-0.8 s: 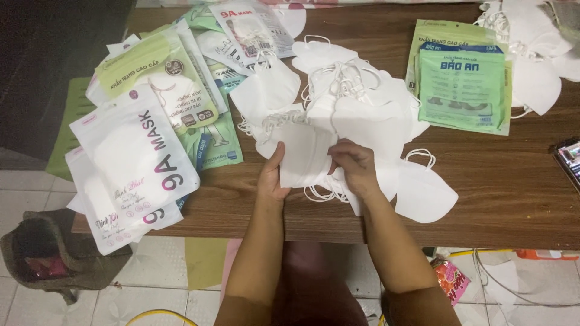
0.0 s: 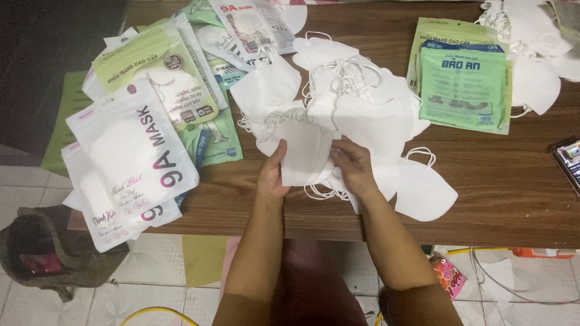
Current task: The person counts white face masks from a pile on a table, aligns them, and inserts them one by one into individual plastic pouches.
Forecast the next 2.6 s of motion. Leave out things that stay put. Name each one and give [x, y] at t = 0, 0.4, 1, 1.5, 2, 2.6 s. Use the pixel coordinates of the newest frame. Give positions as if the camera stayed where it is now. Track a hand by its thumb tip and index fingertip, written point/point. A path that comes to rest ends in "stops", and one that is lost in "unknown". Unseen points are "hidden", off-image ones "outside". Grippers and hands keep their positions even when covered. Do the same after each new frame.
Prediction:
right hand: [330, 151]/[327, 142] [328, 154]/[333, 124] [326, 156]/[327, 141] [325, 154]/[324, 138] [326, 158]/[333, 123] [328, 151]/[322, 141]

